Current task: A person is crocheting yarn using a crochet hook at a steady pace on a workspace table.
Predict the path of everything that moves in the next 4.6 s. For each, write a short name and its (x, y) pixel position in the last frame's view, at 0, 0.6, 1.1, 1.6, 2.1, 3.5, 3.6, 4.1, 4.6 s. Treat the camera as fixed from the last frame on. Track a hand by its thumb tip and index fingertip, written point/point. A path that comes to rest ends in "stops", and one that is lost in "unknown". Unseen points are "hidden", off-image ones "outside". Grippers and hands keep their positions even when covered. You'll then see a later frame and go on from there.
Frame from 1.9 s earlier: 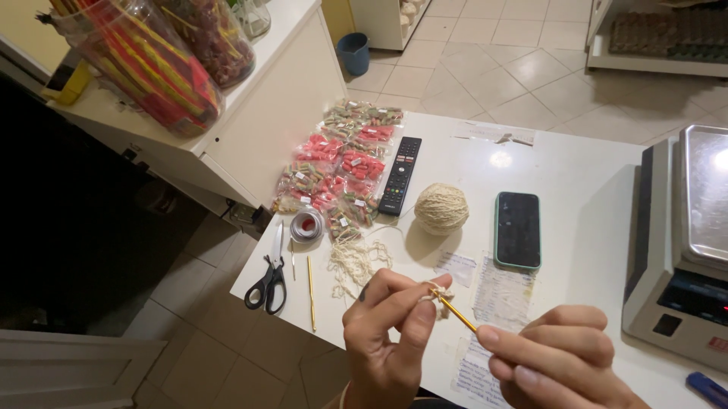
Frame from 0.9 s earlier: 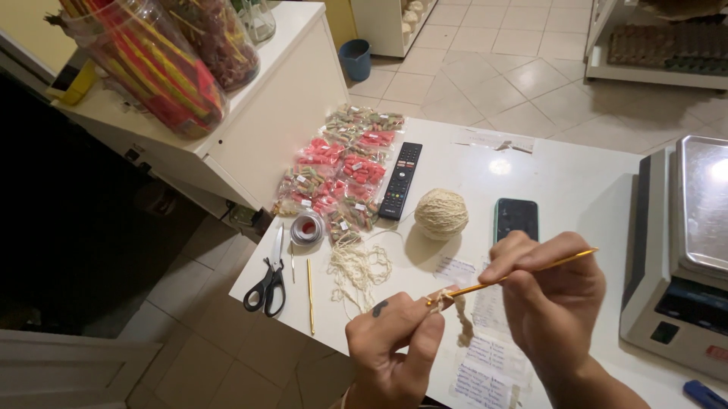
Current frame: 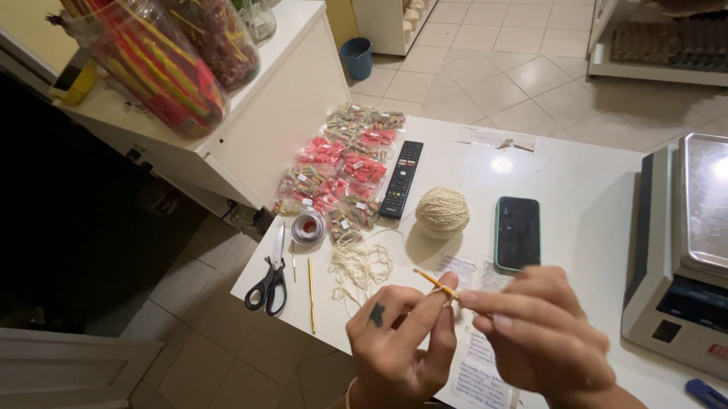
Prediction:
gold crochet hook: (478, 307) (506, 284) (516, 276) (469, 292) (533, 290) (497, 277) (508, 276) (491, 277) (486, 312)
cream yarn crochet piece: (452, 301) (448, 316) (439, 324) (448, 308) (444, 310) (444, 295) (445, 299) (457, 293) (468, 313)
left hand: (446, 302)/(451, 278) (441, 311)/(432, 312) (438, 316)/(439, 317) (452, 309)/(457, 311) (420, 308)/(445, 303) (430, 307)/(437, 280) (426, 307)/(435, 300) (442, 304)/(448, 281) (453, 309)/(449, 287)
right hand: (479, 326)/(493, 323) (510, 287)/(523, 280) (521, 267)/(528, 263) (471, 302)/(479, 296) (528, 291)/(549, 285) (497, 275)/(512, 274) (507, 276)/(521, 272) (491, 274)/(509, 272) (488, 316)/(502, 317)

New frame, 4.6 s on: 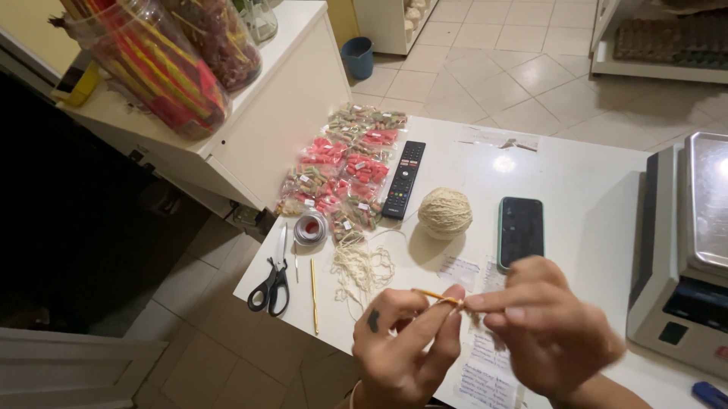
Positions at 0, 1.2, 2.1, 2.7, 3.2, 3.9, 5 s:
gold crochet hook: (489, 312) (463, 290) (540, 297) (470, 339) (464, 338) (497, 282) (474, 307)
cream yarn crochet piece: (471, 314) (451, 304) (445, 304) (447, 304) (440, 297) (449, 301) (448, 296)
left hand: (456, 309)/(452, 287) (444, 313)/(446, 303) (422, 308)/(442, 290) (426, 292)/(424, 271) (421, 295)/(423, 287) (430, 309)/(437, 281) (447, 294)/(449, 278)
right hand: (492, 316)/(506, 318) (470, 290)/(474, 289) (530, 299)/(547, 293) (472, 357)/(486, 361) (464, 357)/(476, 358) (499, 279)/(507, 278) (473, 322)/(489, 321)

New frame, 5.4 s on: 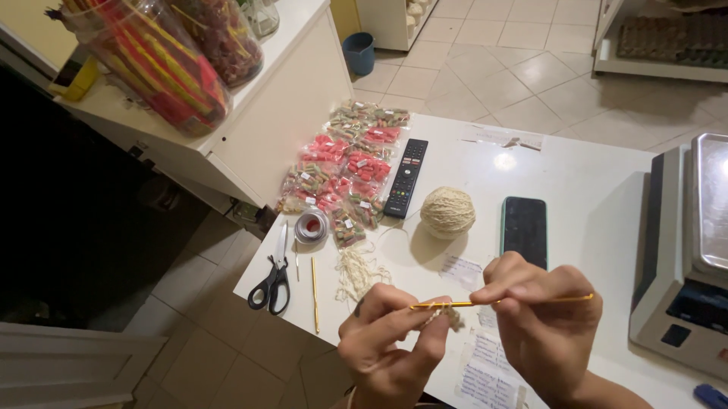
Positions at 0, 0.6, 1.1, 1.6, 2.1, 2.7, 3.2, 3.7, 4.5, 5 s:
gold crochet hook: (502, 302) (529, 292) (458, 297) (493, 291) (555, 298) (571, 327) (558, 344) (504, 353) (487, 341) (520, 282)
cream yarn crochet piece: (449, 316) (438, 340) (451, 305) (462, 301) (469, 313) (470, 317) (465, 313) (461, 307) (463, 307) (468, 315)
left hand: (449, 314)/(447, 307) (432, 328)/(433, 326) (459, 311)/(449, 297) (435, 312)/(452, 300) (436, 312)/(450, 304) (433, 314)/(447, 304) (434, 316)/(448, 304) (433, 313)/(444, 292) (444, 307)/(441, 300) (436, 318)/(446, 311)
right hand: (505, 305)/(518, 300) (532, 290)/(545, 285) (472, 302)/(471, 297) (500, 296)/(499, 293) (550, 297)/(568, 294) (561, 330)/(586, 320) (540, 339)/(580, 344) (510, 365)/(510, 367) (498, 371)/(505, 359) (525, 282)/(532, 277)

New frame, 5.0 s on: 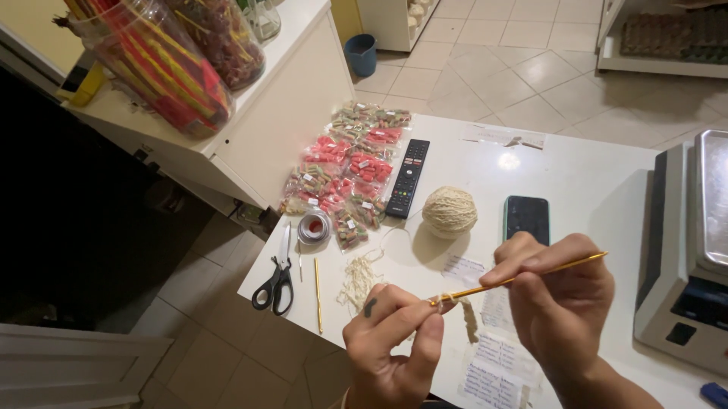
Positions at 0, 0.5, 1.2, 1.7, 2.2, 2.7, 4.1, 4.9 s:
gold crochet hook: (518, 278) (492, 284) (485, 309) (514, 290) (525, 288) (460, 297) (492, 277) (533, 268)
cream yarn crochet piece: (466, 312) (465, 311) (477, 318) (454, 323) (439, 345) (452, 309) (487, 306) (498, 297)
left hand: (434, 315)/(445, 308) (444, 313)/(454, 309) (457, 309)/(453, 288) (447, 317)/(436, 318) (438, 329)/(441, 322) (455, 309)/(448, 298) (489, 328)/(478, 268) (450, 303)/(460, 288)
right hand: (523, 279)/(530, 274) (498, 275)/(506, 275) (494, 315)/(502, 308) (520, 291)/(530, 288) (534, 283)/(540, 280) (470, 305)/(468, 300) (495, 278)/(493, 269) (542, 267)/(539, 268)

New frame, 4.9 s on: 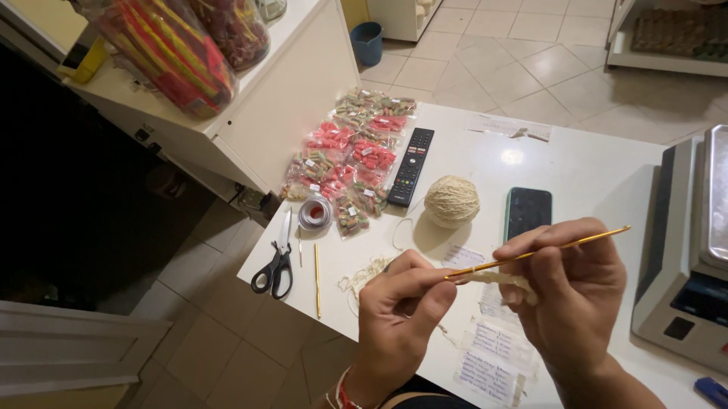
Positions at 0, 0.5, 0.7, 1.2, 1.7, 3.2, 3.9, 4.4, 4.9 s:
gold crochet hook: (536, 252) (564, 258) (569, 265) (553, 247) (533, 254) (575, 291) (503, 320) (474, 300) (511, 244)
cream yarn crochet piece: (499, 281) (501, 288) (501, 292) (501, 278) (490, 278) (484, 291) (464, 281) (455, 272) (476, 264)
left hand: (450, 285)/(461, 271) (445, 279)/(459, 269) (444, 275)/(458, 269) (443, 276)/(456, 270) (444, 282)/(452, 271) (441, 282)/(454, 274) (433, 274)/(440, 256) (431, 265)/(434, 258) (432, 277)/(436, 267)
right hand: (545, 250)/(542, 252) (554, 245)/(570, 257) (553, 251)/(579, 263) (560, 244)/(559, 239) (546, 252)/(544, 249) (566, 288)/(580, 282) (499, 328)/(509, 331) (472, 322)/(480, 309) (521, 234)/(522, 240)

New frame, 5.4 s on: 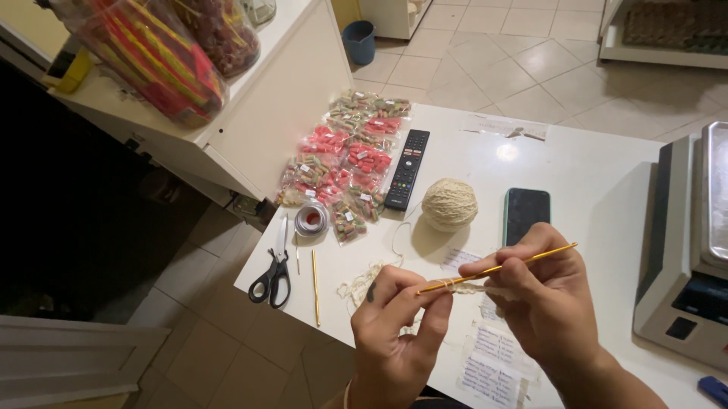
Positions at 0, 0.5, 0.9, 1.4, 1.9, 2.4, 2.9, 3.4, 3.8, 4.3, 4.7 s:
gold crochet hook: (497, 268) (531, 286) (509, 306) (490, 304) (500, 279) (537, 276) (531, 283) (563, 312) (515, 343) (496, 346) (515, 299)
cream yarn crochet piece: (478, 289) (486, 293) (469, 293) (460, 294) (447, 298) (441, 325) (454, 312) (456, 313) (456, 304) (448, 293) (455, 306)
left hand: (443, 295)/(447, 288) (438, 292)/(432, 272) (439, 293)/(431, 284) (467, 311)/(430, 269) (442, 297)/(446, 288) (440, 315)/(444, 306) (456, 315)/(450, 309) (455, 315)/(452, 295) (453, 309)/(444, 282) (447, 306)/(441, 280) (450, 316)/(446, 283)
right hand: (507, 260)/(513, 268) (525, 286)/(536, 277) (515, 315)/(508, 306) (496, 314)/(492, 300) (507, 283)/(516, 278) (541, 279)/(544, 271) (537, 283)/(542, 278) (553, 313)/(566, 301) (521, 353)/(542, 349) (509, 359)/(494, 341) (515, 309)/(523, 296)

